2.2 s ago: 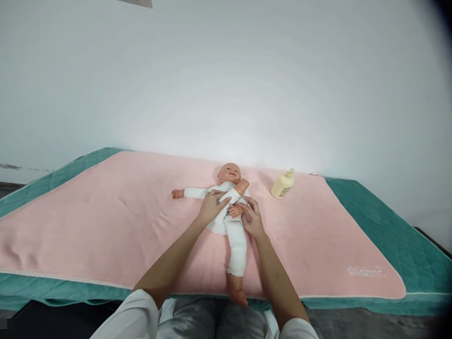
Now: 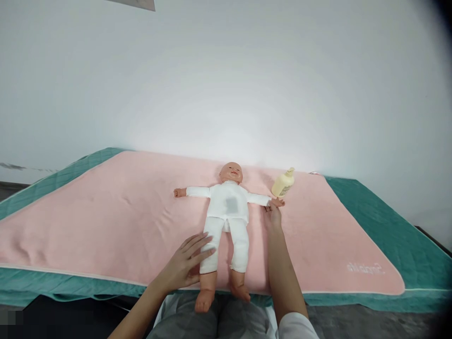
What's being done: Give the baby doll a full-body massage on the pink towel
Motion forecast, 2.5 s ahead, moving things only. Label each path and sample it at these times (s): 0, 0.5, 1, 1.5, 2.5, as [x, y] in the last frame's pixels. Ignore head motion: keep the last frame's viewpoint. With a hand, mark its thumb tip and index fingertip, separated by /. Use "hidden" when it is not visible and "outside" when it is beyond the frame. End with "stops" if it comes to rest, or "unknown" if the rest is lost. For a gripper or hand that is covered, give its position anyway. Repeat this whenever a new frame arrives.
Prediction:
left hand: [206, 273]/[215, 252] [202, 205]/[209, 194] [232, 190]/[230, 185] [235, 190]/[234, 189] unknown

